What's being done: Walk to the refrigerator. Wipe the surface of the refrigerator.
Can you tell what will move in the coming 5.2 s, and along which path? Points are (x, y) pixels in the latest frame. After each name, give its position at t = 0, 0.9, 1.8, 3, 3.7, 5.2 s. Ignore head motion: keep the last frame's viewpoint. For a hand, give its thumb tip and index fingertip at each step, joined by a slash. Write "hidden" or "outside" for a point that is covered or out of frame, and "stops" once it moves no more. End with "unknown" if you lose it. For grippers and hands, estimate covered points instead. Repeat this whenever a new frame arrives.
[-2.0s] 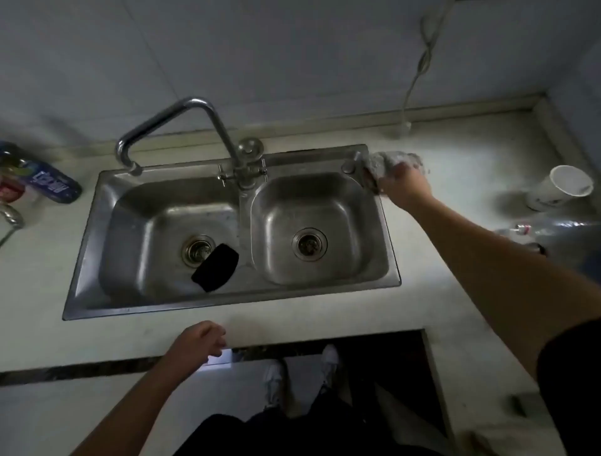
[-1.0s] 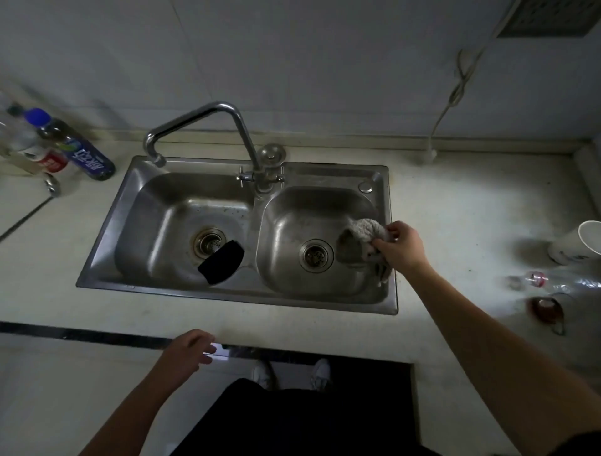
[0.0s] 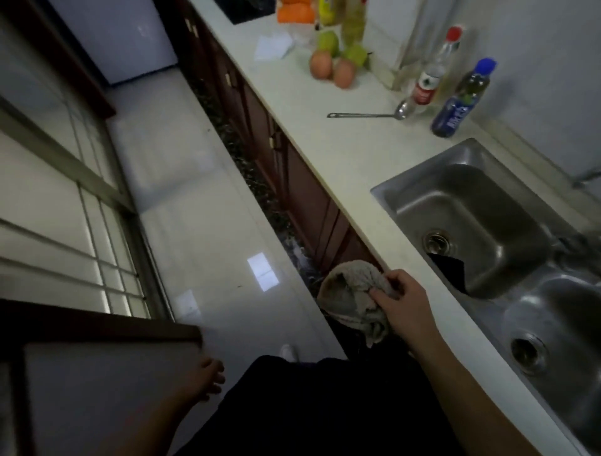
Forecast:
gray cleaning rag: (357, 298) (176, 136) (141, 33) outside outside outside
left hand: (217, 367)/(219, 377) (115, 282)/(123, 282) (75, 85)/(78, 84) outside outside outside
right hand: (371, 289)/(378, 287) (182, 125)/(182, 119) (146, 27)/(148, 24) outside outside outside

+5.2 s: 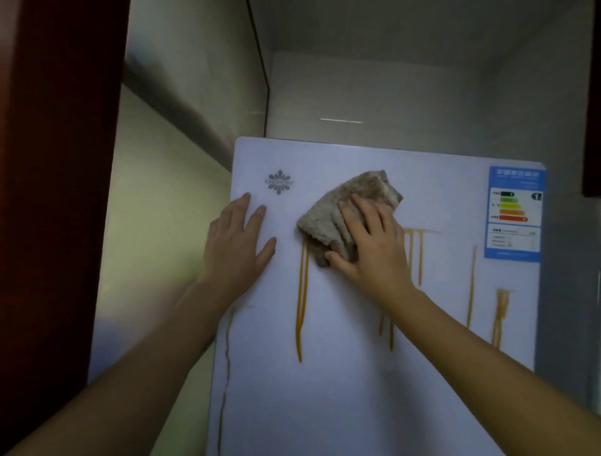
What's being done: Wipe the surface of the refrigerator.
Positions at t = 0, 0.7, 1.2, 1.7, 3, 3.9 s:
gray cleaning rag: (347, 213) (326, 210) (353, 201) (305, 190) (417, 241) (374, 260)
left hand: (270, 240)/(257, 212) (272, 245)/(258, 208) (271, 247)/(258, 206) (272, 248)/(258, 208) (282, 249)/(270, 211) (278, 250)/(280, 215)
right hand: (328, 251)/(343, 207) (312, 226)/(321, 195) (349, 220)/(346, 186) (303, 214)/(298, 175) (410, 261)/(411, 219) (371, 281)/(364, 244)

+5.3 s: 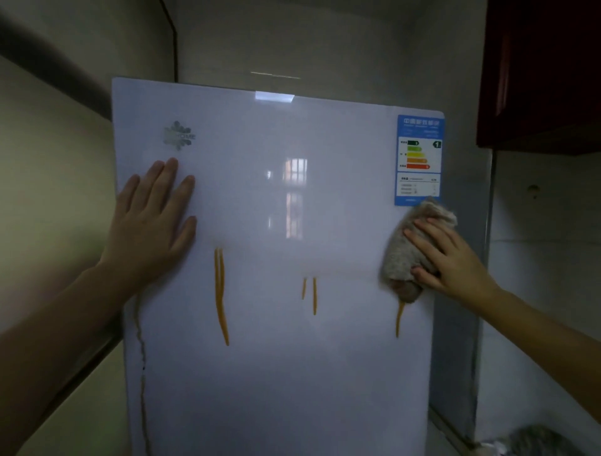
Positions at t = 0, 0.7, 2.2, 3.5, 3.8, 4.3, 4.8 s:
gray cleaning rag: (413, 249) (411, 274) (371, 248) (366, 275) (316, 223) (324, 261) (285, 274)
right hand: (409, 263)/(409, 225) (403, 275)/(424, 251) (358, 250)/(374, 220) (353, 281)/(366, 246) (298, 229)/(314, 196) (313, 269)/(321, 233) (276, 288)/(280, 249)

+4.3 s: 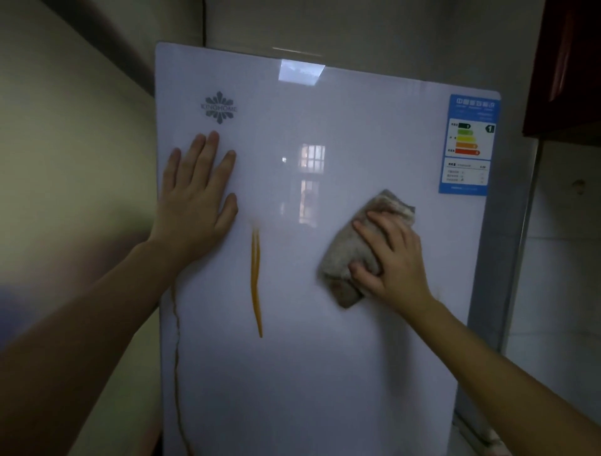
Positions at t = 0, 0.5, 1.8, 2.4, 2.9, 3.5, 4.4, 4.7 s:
gray cleaning rag: (363, 247) (323, 258) (308, 237) (308, 277) (285, 257) (300, 218) (289, 240) (327, 252)
left hand: (232, 193)/(224, 149) (232, 194)/(226, 150) (206, 219)/(196, 184) (207, 219)/(197, 181) (212, 221)/(198, 182) (216, 222)/(199, 181) stops
right hand: (352, 255)/(360, 218) (313, 272)/(318, 233) (298, 249)/(301, 211) (301, 291)/(303, 251) (273, 270)/(282, 232) (283, 230)/(297, 193) (276, 256)/(280, 217) (318, 267)/(321, 228)

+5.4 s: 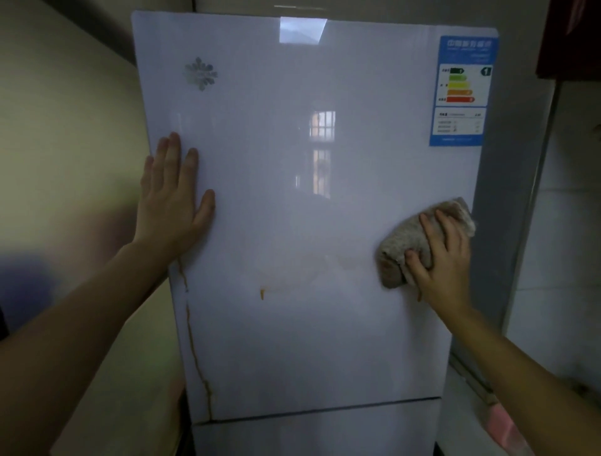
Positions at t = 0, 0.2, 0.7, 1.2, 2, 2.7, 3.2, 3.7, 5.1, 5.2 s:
gray cleaning rag: (422, 241) (422, 256) (386, 224) (427, 253) (421, 238) (409, 240) (436, 333) (324, 247) (224, 266) (220, 259)
left hand: (209, 191)/(188, 150) (211, 190)/(189, 149) (210, 187)/(187, 151) (270, 197)/(259, 163) (269, 200)/(259, 161) (267, 200)/(257, 160) (266, 201)/(259, 159) (258, 199)/(257, 161) (196, 368)/(180, 340) (198, 375)/(183, 345)
right hand: (410, 248)/(424, 216) (413, 260)/(428, 231) (373, 233)/(383, 202) (416, 257)/(426, 229) (408, 242)/(422, 216) (397, 246)/(410, 218) (427, 336)/(436, 311) (311, 262)/(313, 229) (221, 291)/(205, 258) (213, 281)/(200, 249)

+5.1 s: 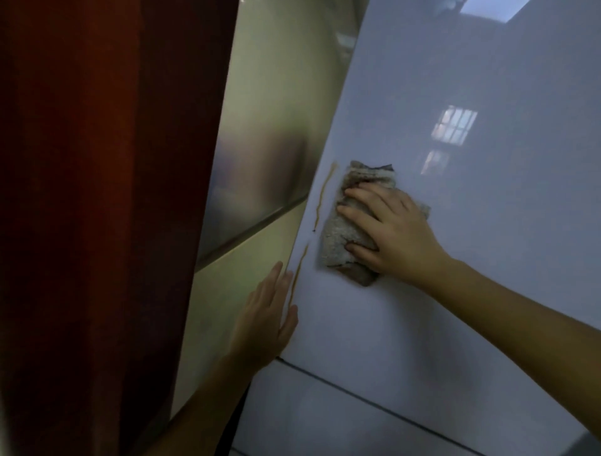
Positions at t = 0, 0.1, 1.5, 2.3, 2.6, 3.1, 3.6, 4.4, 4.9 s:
gray cleaning rag: (362, 221) (362, 213) (411, 309) (330, 259) (323, 277) (329, 296) (323, 299) (308, 305) (353, 351)
left hand: (295, 305)/(287, 273) (294, 312)/(288, 279) (295, 331)/(290, 293) (291, 340)/(288, 305) (281, 350)/(277, 314) (278, 372)/(266, 339) (279, 379)/(265, 347) stops
right hand: (349, 245)/(346, 206) (347, 231)/(345, 194) (401, 324)/(402, 289) (315, 280)/(316, 246) (310, 296)/(306, 263) (313, 316)/(312, 283) (311, 318)/(309, 286) (296, 325)/(294, 295) (345, 364)/(337, 333)

